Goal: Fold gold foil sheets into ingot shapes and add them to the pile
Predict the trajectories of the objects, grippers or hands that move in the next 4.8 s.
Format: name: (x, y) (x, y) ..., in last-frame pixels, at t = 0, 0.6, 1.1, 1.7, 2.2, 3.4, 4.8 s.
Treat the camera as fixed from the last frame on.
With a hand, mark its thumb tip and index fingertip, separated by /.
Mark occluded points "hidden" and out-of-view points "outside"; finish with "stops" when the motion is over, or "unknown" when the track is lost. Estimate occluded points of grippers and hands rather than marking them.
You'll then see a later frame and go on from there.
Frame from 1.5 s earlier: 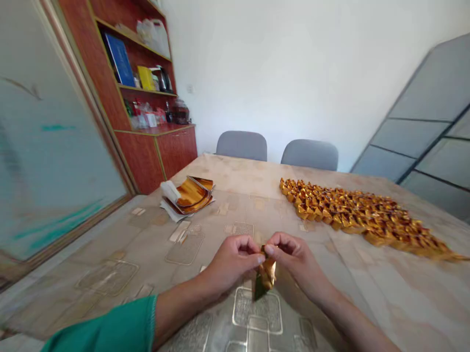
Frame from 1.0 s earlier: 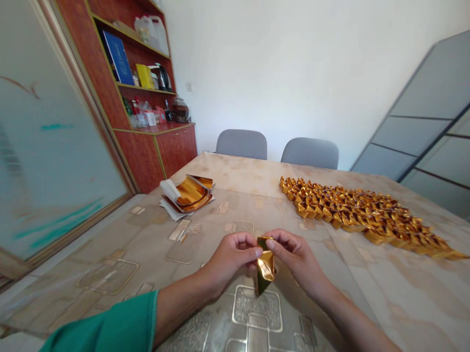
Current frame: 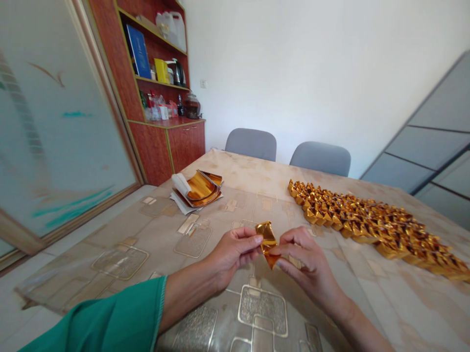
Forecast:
left hand: (267, 240)/(258, 238) (274, 246)/(264, 244) (277, 247)/(268, 249) (276, 251)/(269, 251) (278, 250)/(270, 247) (270, 243)/(262, 241) (269, 244)/(263, 245)
right hand: (276, 256)/(267, 252) (273, 245)/(277, 252) (275, 247)/(283, 251) (278, 241)/(283, 250) (271, 245)/(279, 256) (275, 251)/(278, 249) (272, 247)/(277, 262)

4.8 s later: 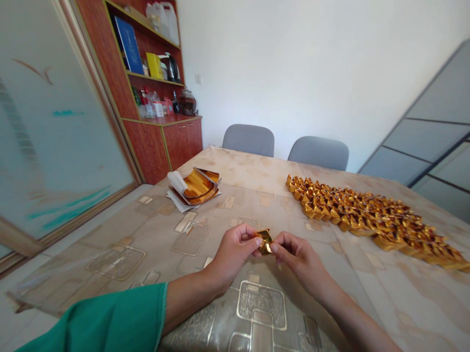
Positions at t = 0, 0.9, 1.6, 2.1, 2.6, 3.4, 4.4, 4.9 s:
folded gold foil ingot: (264, 242) (264, 241) (267, 248) (266, 239) (268, 240) (273, 233) (275, 250) (278, 261)
left hand: (267, 240)/(261, 241) (268, 239)/(257, 239) (270, 246)/(258, 246) (268, 237)/(256, 237) (273, 246)/(262, 249) (272, 244)/(266, 241) (274, 248)/(265, 250) (279, 256)/(280, 260)
right hand: (270, 243)/(275, 257) (270, 244)/(272, 253) (265, 250)/(276, 259) (269, 247)/(275, 259) (268, 244)/(276, 256) (273, 237)/(282, 251) (282, 238)/(272, 251) (283, 246)/(280, 263)

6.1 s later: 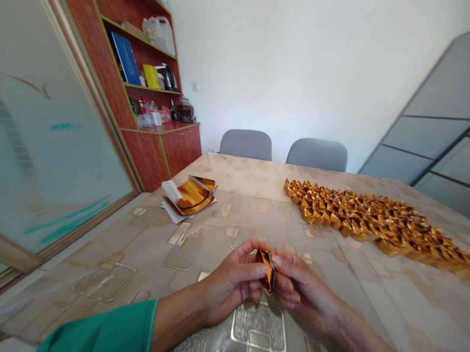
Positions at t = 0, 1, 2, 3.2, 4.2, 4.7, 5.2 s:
folded gold foil ingot: (266, 269) (264, 265) (262, 267) (263, 255) (264, 258) (258, 264) (258, 261)
left hand: (269, 270)/(266, 253) (262, 255)/(258, 248) (266, 258)/(254, 258) (262, 256)/(260, 248) (265, 256)/(262, 243) (265, 258)/(262, 250) (264, 253)/(267, 249)
right hand: (272, 257)/(269, 270) (273, 260)/(270, 266) (272, 256)/(272, 267) (274, 254)/(272, 255) (274, 259)/(267, 258) stops

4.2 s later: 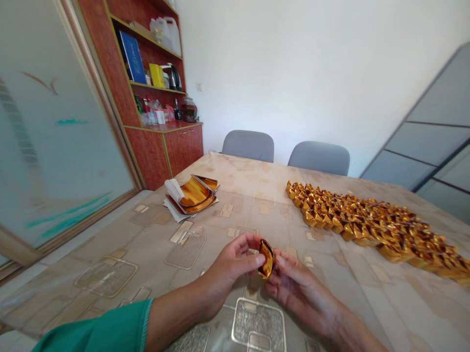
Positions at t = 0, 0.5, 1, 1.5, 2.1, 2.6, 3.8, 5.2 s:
folded gold foil ingot: (267, 259) (260, 265) (260, 262) (263, 267) (265, 266) (265, 267) (268, 251) (384, 254)
left hand: (268, 257)/(264, 244) (267, 259)/(265, 251) (267, 254)/(270, 250) (268, 261)/(269, 250) (267, 258)/(271, 250) (271, 269)/(270, 250) (271, 262)/(263, 249) (262, 258)/(261, 253)
right hand: (276, 261)/(269, 259) (271, 266)/(266, 264) (272, 264)/(267, 261) (272, 266)/(267, 264) (275, 263)/(269, 263) (275, 265)/(269, 262) (272, 261)/(263, 251) (380, 253)/(384, 252)

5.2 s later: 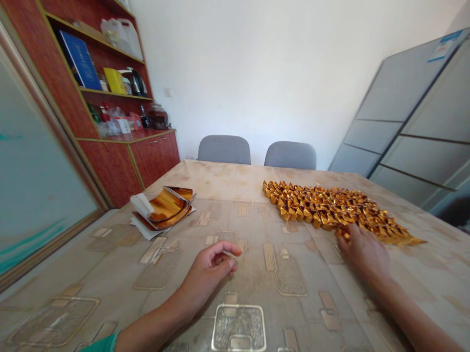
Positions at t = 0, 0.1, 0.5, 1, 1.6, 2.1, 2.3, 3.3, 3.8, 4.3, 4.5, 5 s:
gold foil sheet with white back: (166, 205) (166, 205) (166, 205) (166, 205) (162, 201) (167, 203) (169, 201) (209, 206) (240, 240) (231, 290) (237, 297) (241, 295)
left hand: (238, 260)/(238, 256) (238, 260)/(238, 256) (237, 259)/(238, 255) (217, 241)/(225, 240) (176, 217)/(177, 212) (179, 218)/(176, 220) (180, 219)/(175, 214) (207, 225)/(212, 219) (245, 269)/(245, 262) (209, 261)/(220, 233) (225, 289)/(236, 281) (219, 305)/(221, 305)
right hand: (342, 234)/(345, 233) (341, 233)/(344, 234) (341, 231)/(345, 236) (319, 229)/(323, 236) (245, 247)/(248, 258) (249, 248)/(252, 260) (251, 249)/(254, 259) (254, 234)/(249, 240) (255, 238)/(255, 237) (260, 288)/(252, 292) (261, 292)/(252, 295) (273, 296)/(261, 299)

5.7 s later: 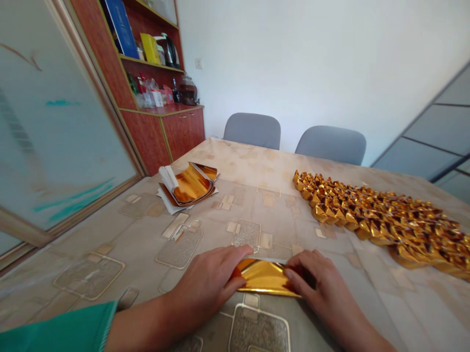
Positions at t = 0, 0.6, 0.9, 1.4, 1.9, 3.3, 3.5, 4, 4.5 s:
gold foil sheet with white back: (264, 277) (263, 276) (263, 276) (263, 275) (265, 274) (258, 275) (255, 269) stops
left hand: (238, 275)/(251, 254) (253, 317)/(271, 295) (252, 318)/(271, 295) outside/(271, 296) outside/(272, 292) (233, 293)/(235, 296) (232, 283)/(231, 290) (233, 277)/(233, 284) (239, 274)/(231, 275)
right hand: (285, 271)/(287, 278) (283, 265)/(289, 278) (283, 263)/(290, 277) (287, 261)/(288, 264) (275, 338)/(275, 293) (271, 314)/(264, 312) (246, 292)/(247, 291) (254, 292)/(251, 299) (257, 284)/(259, 301)

